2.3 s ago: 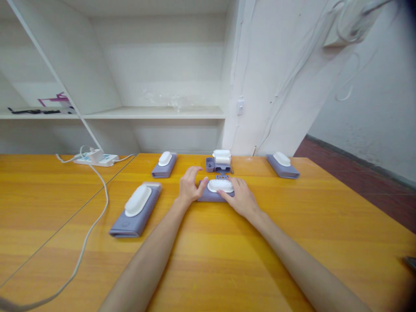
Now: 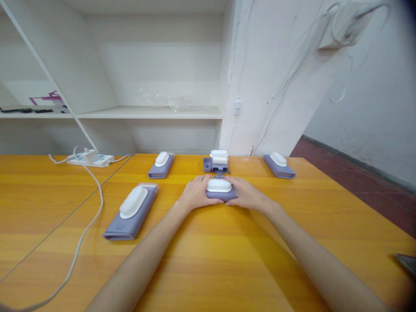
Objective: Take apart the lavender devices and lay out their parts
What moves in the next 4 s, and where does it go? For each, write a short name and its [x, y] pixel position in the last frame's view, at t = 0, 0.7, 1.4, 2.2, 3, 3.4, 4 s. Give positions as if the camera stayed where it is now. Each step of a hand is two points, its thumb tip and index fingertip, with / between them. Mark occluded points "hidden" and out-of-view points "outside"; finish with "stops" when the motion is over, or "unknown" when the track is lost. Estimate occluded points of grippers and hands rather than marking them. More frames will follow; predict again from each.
lavender device body with keyhole slots: [220, 193] [218, 195] [215, 192] [215, 193] [211, 196] stops
white oval brush attachment: [219, 185] [217, 188] [212, 184] [212, 184] [209, 188] stops
clear plastic cap: [235, 192] [233, 193] [242, 189] [243, 188] hidden hidden hidden
small white soap block: hidden hidden [229, 188] [230, 188] [227, 195] [229, 198] [230, 200]
left hand: [221, 202]/[213, 179] [219, 205]/[212, 181] [215, 200]/[206, 178] [215, 201]/[207, 180] [210, 204]/[205, 182] stops
right hand: [228, 204]/[223, 178] [231, 209]/[223, 182] [240, 197]/[242, 177] [240, 190]/[243, 174] [218, 203]/[224, 181] [219, 207]/[223, 184] [220, 208]/[223, 187]

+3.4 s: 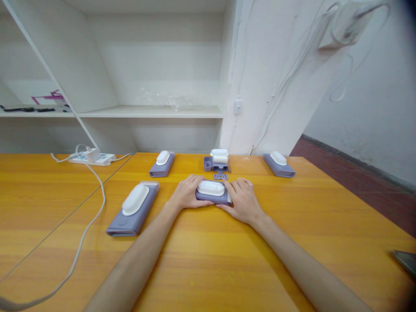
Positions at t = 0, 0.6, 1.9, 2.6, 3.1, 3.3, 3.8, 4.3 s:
small white soap block: [229, 196] [231, 197] [243, 182] [244, 180] [245, 185] [245, 186] [242, 188] [249, 186]
right hand: [219, 205]/[223, 182] [220, 206]/[224, 185] [238, 188]/[242, 176] [244, 184]/[246, 170] [245, 186]/[246, 180] [245, 186]/[247, 179] [238, 190]/[243, 182] [248, 189]/[250, 181]

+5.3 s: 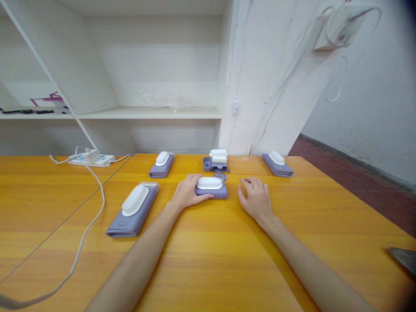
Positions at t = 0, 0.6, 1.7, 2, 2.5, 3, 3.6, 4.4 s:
left hand: [212, 196]/[205, 178] [215, 198]/[208, 177] [216, 201]/[209, 184] [217, 200]/[210, 183] [217, 201]/[210, 183] [218, 200]/[211, 183] [218, 199]/[211, 182] [213, 186]/[210, 180]
right hand: [241, 187]/[240, 181] [223, 201]/[224, 183] [224, 201]/[224, 187] [225, 199]/[225, 186] [227, 200]/[225, 186] [223, 198]/[225, 186] [223, 198]/[221, 184] [223, 200]/[224, 182]

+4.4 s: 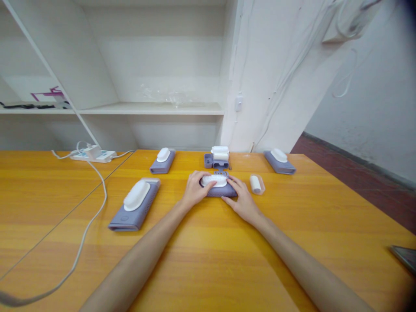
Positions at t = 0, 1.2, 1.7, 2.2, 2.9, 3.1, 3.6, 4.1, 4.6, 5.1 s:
white oval brush attachment: [214, 180] [213, 180] [214, 181] [215, 180] [218, 178] [222, 183] [223, 184] [237, 175] [242, 178] [239, 181]
left hand: [214, 182]/[211, 176] [217, 188]/[212, 174] [218, 189]/[214, 174] [217, 188]/[214, 176] [220, 183]/[216, 171] [224, 189]/[220, 173] [220, 181]/[217, 175] [214, 188]/[211, 179] stops
right hand: [224, 196]/[225, 179] [224, 195]/[226, 177] [225, 195]/[227, 177] [225, 195]/[227, 176] [225, 193]/[230, 174] [226, 193]/[231, 173] [229, 192]/[228, 182] [241, 183]/[243, 175] [244, 183]/[244, 177] [239, 187]/[236, 180]

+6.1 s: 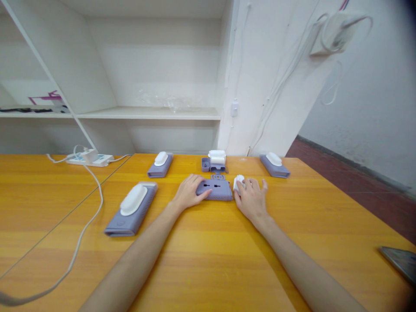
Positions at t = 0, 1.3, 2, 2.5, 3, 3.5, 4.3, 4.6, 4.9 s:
lavender device body with keyhole slots: [216, 190] [215, 187] [221, 187] [216, 194] [209, 177] stops
lavender end cap: [200, 189] [200, 190] [206, 197] [208, 214] [215, 196] [215, 197] [218, 197] stops
left hand: [210, 191]/[208, 182] [213, 198]/[207, 179] [215, 192]/[212, 182] [217, 186]/[214, 179] [205, 175]/[199, 170] [206, 175]/[199, 171] [210, 180]/[205, 173] stops
right hand: [238, 190]/[237, 184] [234, 189]/[235, 181] [233, 186]/[238, 178] [228, 187]/[232, 177] [214, 198]/[215, 195] [214, 199]/[217, 196] [216, 200]/[216, 193] [217, 201]/[215, 196] [216, 200]/[215, 198]

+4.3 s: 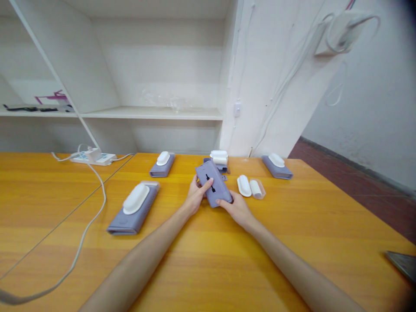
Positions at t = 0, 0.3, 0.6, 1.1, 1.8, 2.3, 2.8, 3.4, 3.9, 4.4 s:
lavender device body with keyhole slots: [211, 179] [211, 179] [211, 179] [211, 181] [209, 184] [209, 184] [204, 180] [196, 176] [193, 180] [206, 189]
lavender end cap: [220, 198] [220, 198] [220, 199] [221, 201] [222, 202] [222, 201] [222, 202] [239, 190] hidden hidden
left hand: [212, 180]/[207, 173] [212, 181]/[208, 174] [213, 180]/[207, 174] [214, 183]/[200, 168] [207, 178]/[204, 176] [206, 177]/[204, 174] [199, 173]/[196, 172] [187, 169]/[183, 171] [184, 170]/[179, 171] [207, 180]/[199, 171]
right hand: [218, 200]/[218, 194] [219, 201]/[217, 197] [219, 200]/[217, 199] [219, 203]/[217, 200] [219, 204]/[217, 201] [221, 201]/[220, 204] [221, 201]/[222, 203] [238, 190]/[240, 190] unknown

